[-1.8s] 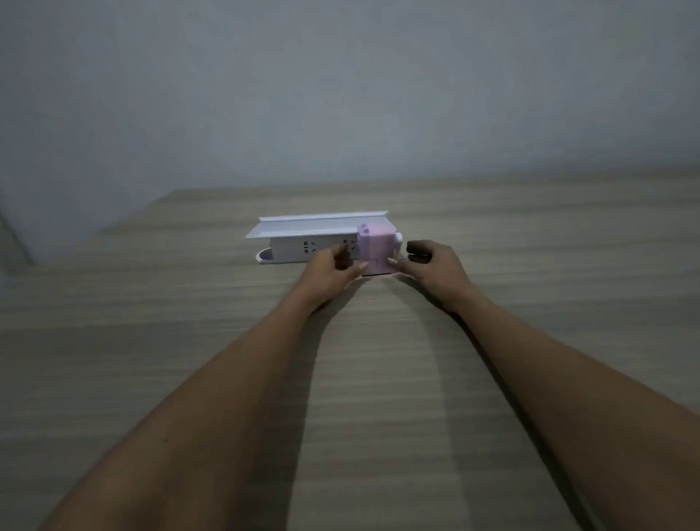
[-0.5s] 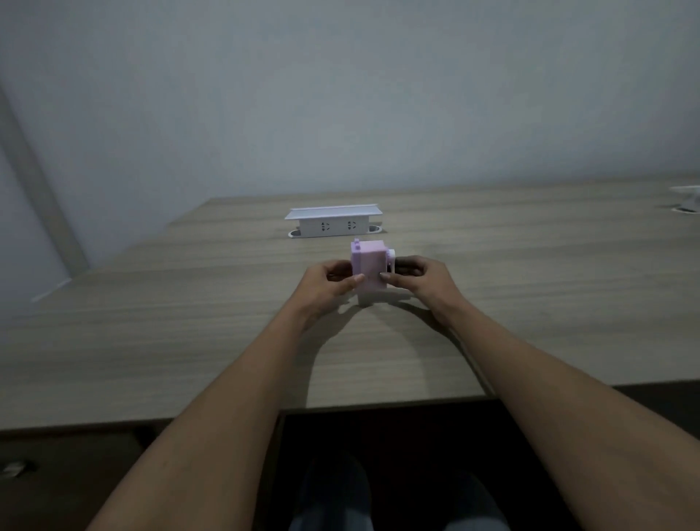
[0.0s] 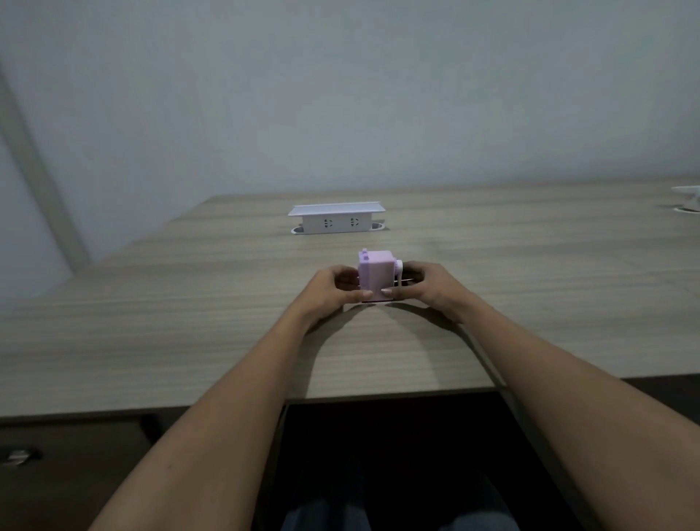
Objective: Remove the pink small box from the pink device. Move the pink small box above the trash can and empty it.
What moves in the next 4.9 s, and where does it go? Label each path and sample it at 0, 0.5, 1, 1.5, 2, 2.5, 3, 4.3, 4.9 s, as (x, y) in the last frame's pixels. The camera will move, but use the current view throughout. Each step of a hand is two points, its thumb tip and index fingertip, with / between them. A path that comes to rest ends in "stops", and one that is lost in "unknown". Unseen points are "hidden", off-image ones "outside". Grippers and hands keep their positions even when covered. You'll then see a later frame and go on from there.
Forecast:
small pink shavings box: hidden hidden (353, 288) (320, 267) (408, 211) (582, 238) outside outside outside
left hand: (368, 297)/(360, 277) (360, 302)/(353, 279) (346, 302)/(340, 277) (311, 283)/(305, 262) (398, 228)/(391, 206) (568, 257)/(557, 233) outside outside outside
right hand: (386, 297)/(385, 276) (386, 295)/(383, 277) (384, 296)/(383, 277) (396, 288)/(407, 251) (432, 224)/(436, 197) (606, 257)/(597, 232) outside outside outside

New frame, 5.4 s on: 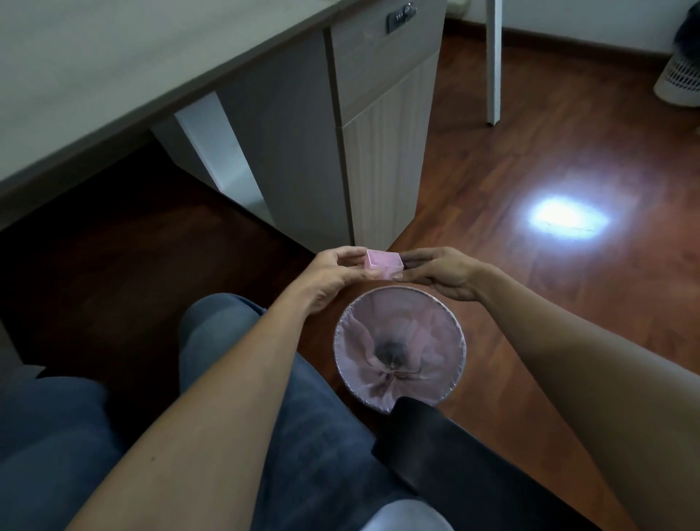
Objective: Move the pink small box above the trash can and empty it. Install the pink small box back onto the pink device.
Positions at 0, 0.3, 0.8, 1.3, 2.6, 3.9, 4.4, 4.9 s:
small pink shavings box: (384, 264) (368, 214) (304, 41) outside outside hidden hidden hidden
left hand: (377, 280)/(367, 258) (359, 243)/(353, 211) (294, 75)/(280, 39) outside outside outside outside outside
right hand: (399, 282)/(389, 267) (388, 240)/(379, 214) (334, 74)/(315, 41) outside outside outside outside outside

